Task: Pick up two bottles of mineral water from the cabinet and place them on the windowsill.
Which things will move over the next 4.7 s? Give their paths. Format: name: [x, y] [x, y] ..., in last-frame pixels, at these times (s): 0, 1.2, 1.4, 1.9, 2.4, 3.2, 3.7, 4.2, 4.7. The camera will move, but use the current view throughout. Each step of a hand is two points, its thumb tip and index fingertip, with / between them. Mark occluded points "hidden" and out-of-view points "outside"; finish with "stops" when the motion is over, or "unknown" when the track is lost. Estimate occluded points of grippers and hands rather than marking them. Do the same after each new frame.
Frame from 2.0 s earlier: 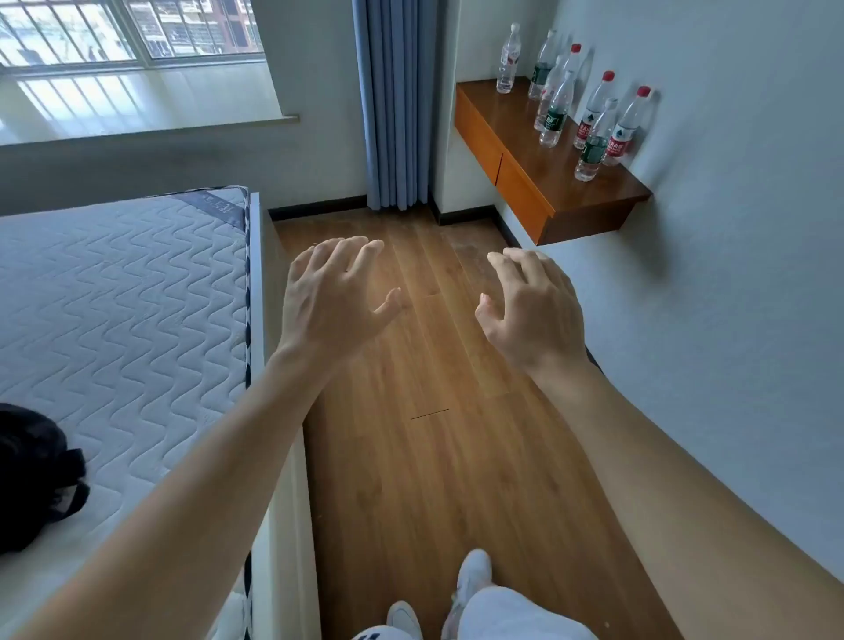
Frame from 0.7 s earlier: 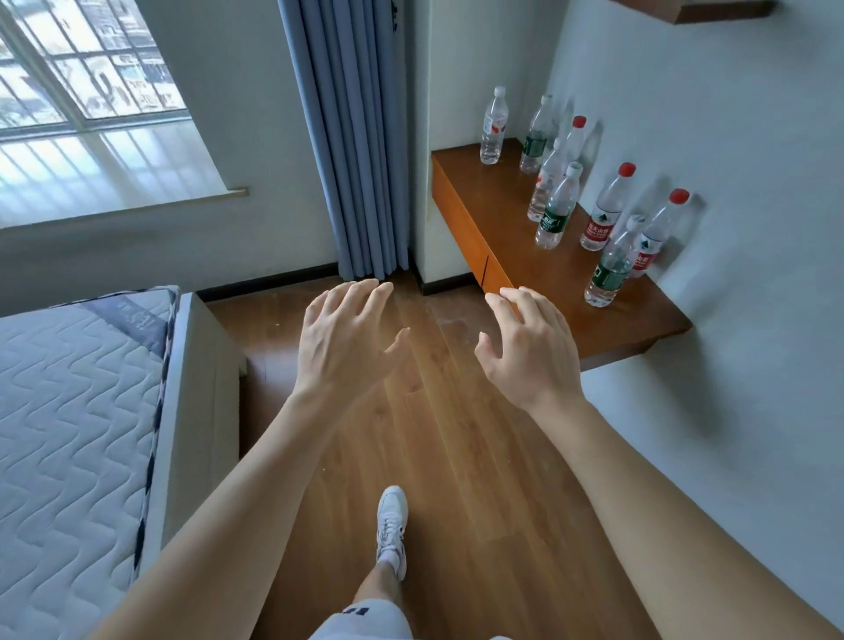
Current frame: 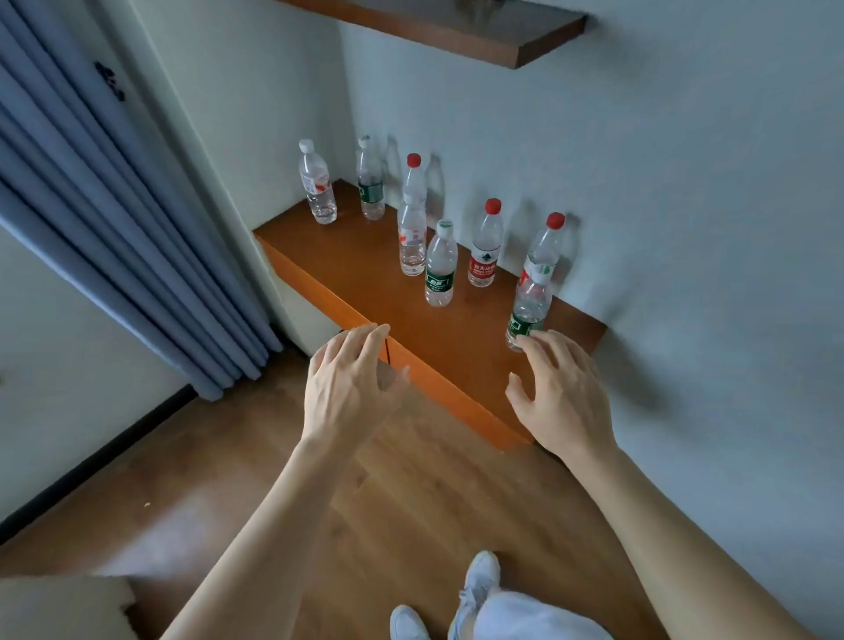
green-label water bottle: [440, 267] [440, 262] [439, 263] [451, 245] [463, 201] [271, 260] [67, 435] outside outside
green-label water bottle: [529, 309] [529, 306] [530, 309] [537, 283] [558, 213] [364, 224] [173, 322] outside outside
left hand: [403, 366]/[382, 330] [453, 274]/[421, 250] [457, 268]/[428, 244] [472, 250]/[452, 222] [490, 204]/[471, 169] [300, 251]/[267, 236] [108, 401]/[49, 415] outside outside
right hand: [516, 376]/[524, 345] [501, 314]/[537, 302] [503, 313]/[538, 302] [508, 285]/[545, 269] [526, 214]/[562, 194] [335, 245]/[349, 214] [152, 362]/[155, 319] outside outside

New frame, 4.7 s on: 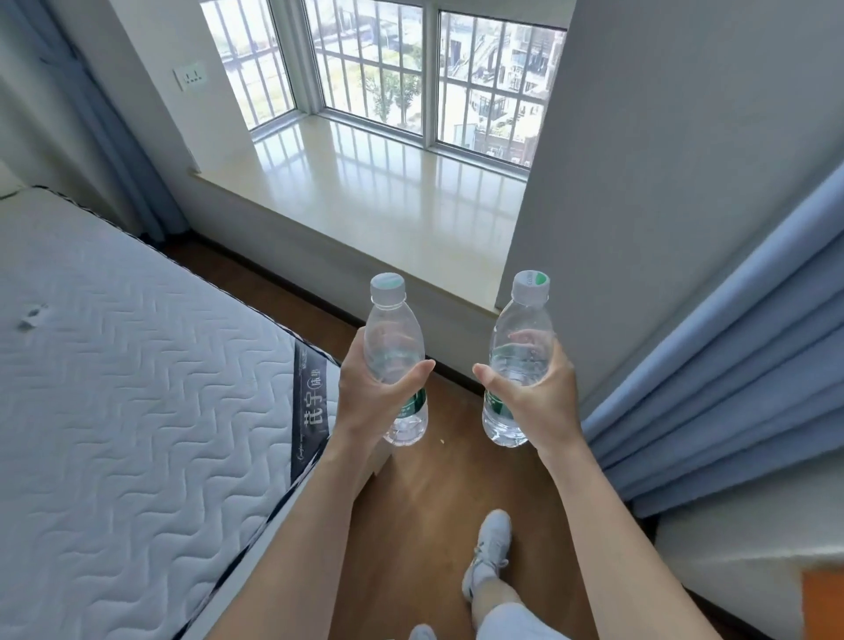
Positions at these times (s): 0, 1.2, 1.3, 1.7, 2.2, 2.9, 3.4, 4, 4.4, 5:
green-label water bottle: [396, 359] [339, 168] [316, 158] [230, 105] [168, 88] [137, 49] [191, 40] [253, 76] [280, 125] [289, 132]
green-label water bottle: [518, 359] [402, 151] [378, 143] [283, 95] [222, 83] [183, 50] [225, 38] [269, 77] [302, 128] [304, 135]
left hand: [430, 364]/[401, 336] [356, 169]/[333, 160] [331, 165]/[309, 146] [249, 108]/[226, 102] [189, 94]/[163, 85] [154, 51]/[136, 51] [206, 46]/[196, 34] [254, 76]/[254, 78] [283, 126]/[284, 124] [291, 136]/[291, 131]
right hand: [474, 371]/[511, 343] [385, 162]/[394, 147] [361, 153]/[370, 138] [268, 104]/[276, 92] [207, 89]/[214, 79] [167, 53]/[176, 46] [212, 47]/[224, 40] [257, 80]/[273, 85] [293, 134]/[302, 130] [294, 137]/[309, 137]

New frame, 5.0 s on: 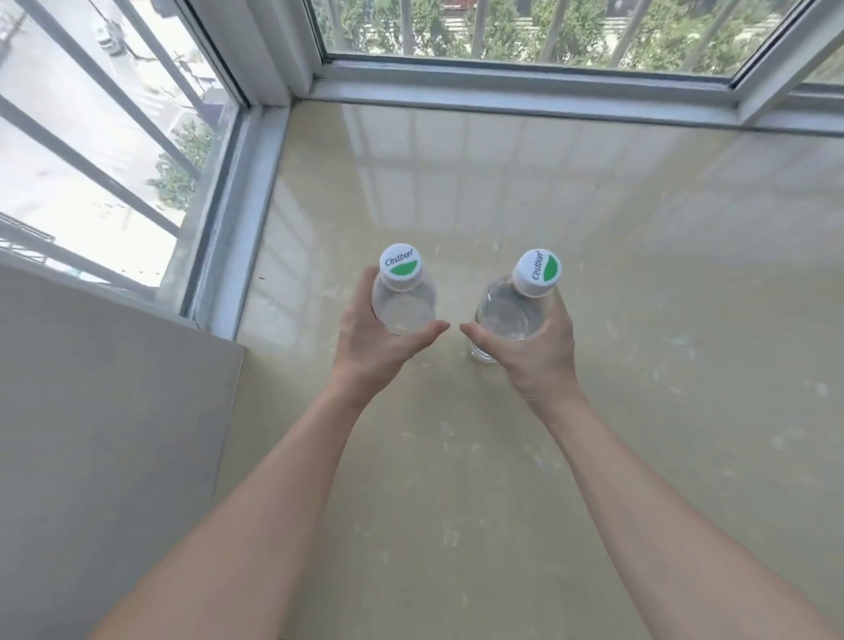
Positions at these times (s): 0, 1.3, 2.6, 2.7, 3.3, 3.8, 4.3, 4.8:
green-label water bottle: [510, 306] [539, 312] [539, 312] [539, 312] hidden hidden hidden hidden
left hand: [446, 326]/[406, 285] [346, 322]/[286, 202] unknown
right hand: [463, 327]/[503, 291] [624, 335]/[629, 240] unknown

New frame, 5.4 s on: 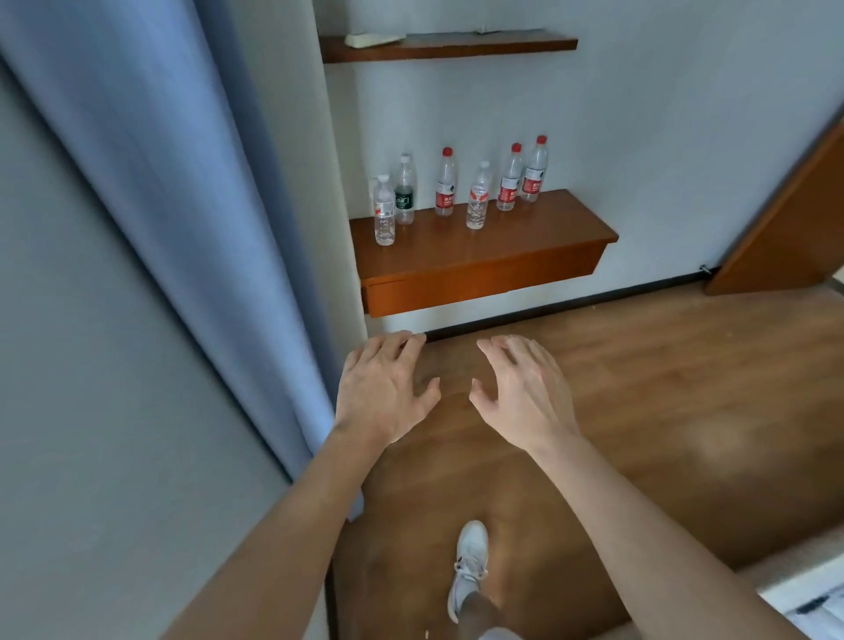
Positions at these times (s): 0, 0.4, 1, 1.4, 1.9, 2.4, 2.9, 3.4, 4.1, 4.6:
white-capped water bottle with red and white label: [384, 211] [384, 211] [384, 211] [384, 211] [384, 211] [380, 207] [379, 198] [381, 152] [361, 166] [397, 251]
green-label water bottle: [405, 189] [405, 189] [405, 189] [405, 189] [405, 189] [403, 185] [403, 179] [417, 141] [385, 144] [376, 217]
left hand: [437, 378]/[419, 338] [462, 269]/[447, 245] [458, 206]/[443, 188] [438, 195]/[424, 185] [402, 228]/[382, 223] [399, 207]/[367, 202] [397, 199]/[372, 193] [398, 152]/[379, 147] [375, 166]/[359, 163] [401, 240]/[383, 250]
right hand: [474, 385]/[485, 348] [496, 274]/[503, 250] [483, 208]/[485, 192] [454, 186]/[456, 173] [426, 194]/[426, 185] [398, 196]/[406, 184] [397, 189]/[403, 177] [407, 151]/[414, 137] [381, 159]/[376, 143] [388, 235]/[362, 220]

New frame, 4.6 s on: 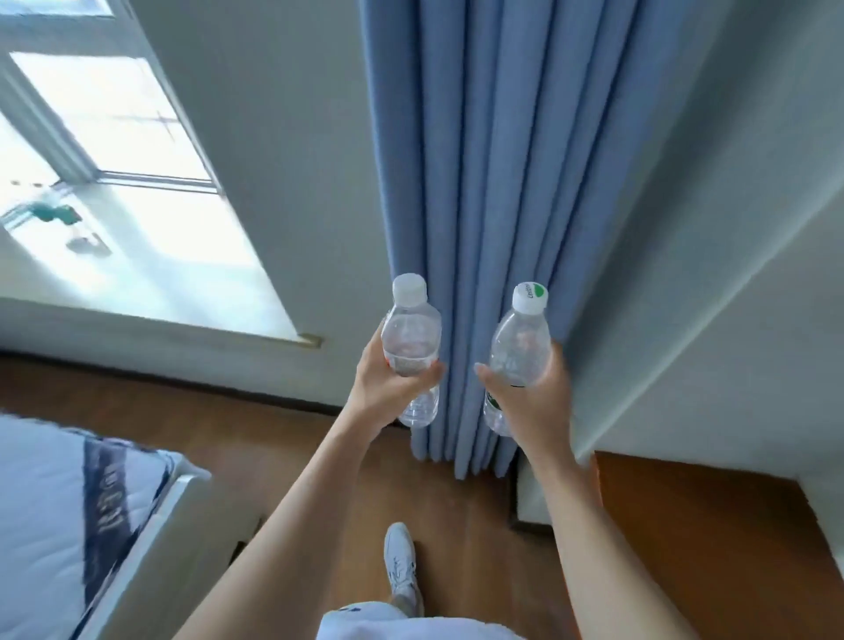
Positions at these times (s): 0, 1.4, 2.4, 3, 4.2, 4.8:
white-capped water bottle with red and white label: [413, 350] [14, 256] outside outside outside outside
green-label water bottle: [517, 358] [99, 226] outside outside outside outside
left hand: [442, 367]/[426, 337] [60, 263]/[15, 249] outside outside outside outside
right hand: [478, 370]/[516, 341] [88, 252]/[108, 230] outside outside outside outside

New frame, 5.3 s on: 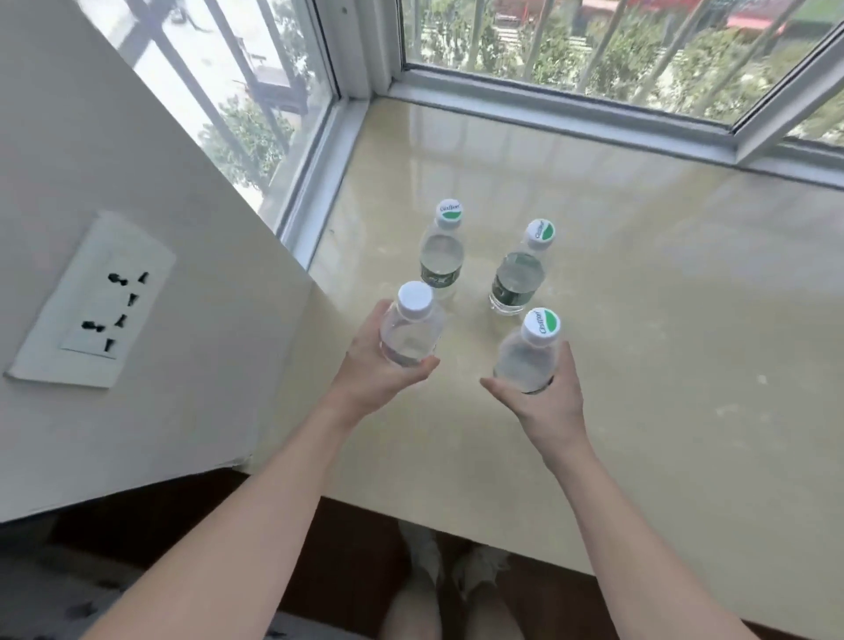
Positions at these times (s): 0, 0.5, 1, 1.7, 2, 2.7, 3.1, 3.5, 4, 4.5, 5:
white-capped water bottle with red and white label: [410, 327] [423, 349] [418, 353] [429, 359] [429, 359] [429, 359] [429, 359] [429, 359] hidden hidden hidden
green-label water bottle: [527, 355] [508, 363] [512, 367] [518, 362] [518, 362] [518, 362] [518, 362] [518, 362] hidden hidden hidden
left hand: [438, 361]/[414, 317] [440, 364]/[430, 321] [435, 373]/[422, 333] [378, 383]/[380, 319] [354, 346]/[358, 274] outside outside unknown
right hand: [480, 382]/[523, 347] [474, 368]/[521, 334] [473, 385]/[505, 358] [533, 404]/[543, 351] [618, 374]/[623, 320] outside unknown

